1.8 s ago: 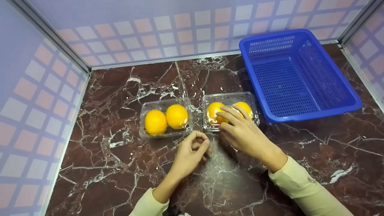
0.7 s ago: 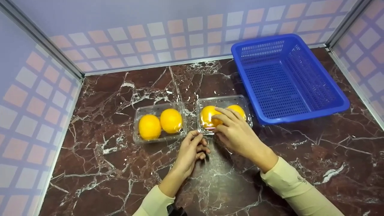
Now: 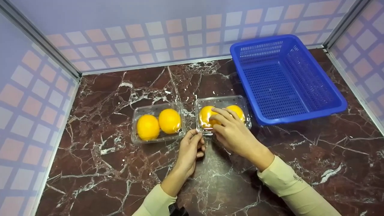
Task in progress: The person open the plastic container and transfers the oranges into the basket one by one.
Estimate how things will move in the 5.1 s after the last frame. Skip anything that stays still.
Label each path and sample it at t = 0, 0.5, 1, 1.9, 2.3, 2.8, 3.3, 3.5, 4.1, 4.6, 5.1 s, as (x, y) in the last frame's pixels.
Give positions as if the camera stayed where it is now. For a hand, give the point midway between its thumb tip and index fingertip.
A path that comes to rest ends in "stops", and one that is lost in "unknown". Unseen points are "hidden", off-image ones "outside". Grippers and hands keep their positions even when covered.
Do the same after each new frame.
left hand: (200, 131) (201, 132) (200, 132) (207, 145) (226, 150) (223, 136) (227, 132) (227, 131) (222, 132) stops
right hand: (211, 129) (211, 128) (213, 130) (213, 131) (219, 131) (226, 135) (231, 133) (236, 134) (246, 133) (244, 130) (244, 128)

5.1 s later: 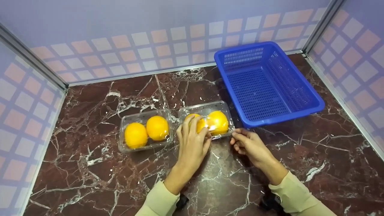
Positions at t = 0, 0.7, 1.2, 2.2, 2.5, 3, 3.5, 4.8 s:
left hand: (208, 134) (207, 135) (207, 134) (206, 130) (205, 133) (196, 130) (181, 135) (187, 142)
right hand: (230, 131) (229, 129) (230, 130) (230, 129) (230, 130) (233, 130) (228, 133) (202, 122)

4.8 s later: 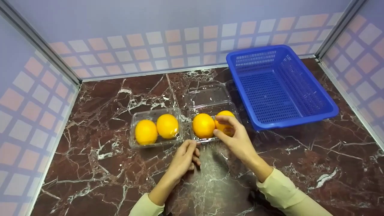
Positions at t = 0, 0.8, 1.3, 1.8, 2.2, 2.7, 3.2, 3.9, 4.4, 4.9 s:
orange: (203, 125) (204, 125) (203, 124) (203, 124) (203, 123) (204, 119) (219, 108) (261, 94) (266, 101) (265, 107)
right hand: (213, 122) (199, 123) (199, 121) (199, 123) (199, 120) (198, 116) (214, 106) (255, 90) (260, 97) (259, 104)

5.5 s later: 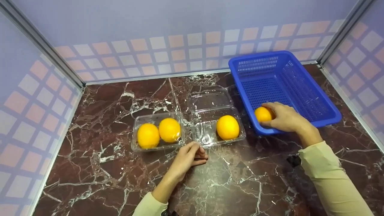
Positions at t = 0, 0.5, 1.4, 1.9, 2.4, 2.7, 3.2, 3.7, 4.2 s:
left hand: (200, 145) (201, 147) (198, 151) (202, 151) (199, 155) (203, 154) (204, 149) (201, 147) (200, 148)
right hand: (258, 112) (256, 113) (256, 113) (256, 111) (255, 109) (238, 120) (225, 129) stops

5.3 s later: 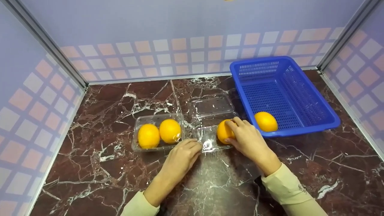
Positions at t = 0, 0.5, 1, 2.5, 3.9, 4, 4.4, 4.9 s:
left hand: (199, 148) (199, 148) (200, 147) (198, 150) (205, 157) stops
right hand: (223, 129) (223, 131) (224, 131) (224, 131) (216, 126) (215, 127) stops

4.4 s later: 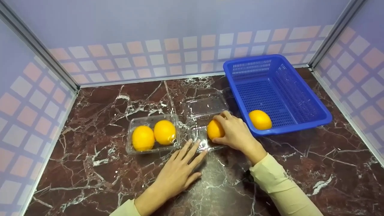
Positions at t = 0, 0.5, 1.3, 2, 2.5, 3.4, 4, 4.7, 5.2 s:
orange: (218, 130) (217, 131) (220, 126) (257, 116) (269, 111) (281, 108) (281, 113) (280, 117) (280, 118)
right hand: (211, 127) (210, 129) (215, 123) (252, 113) (264, 108) (275, 106) (274, 110) stops

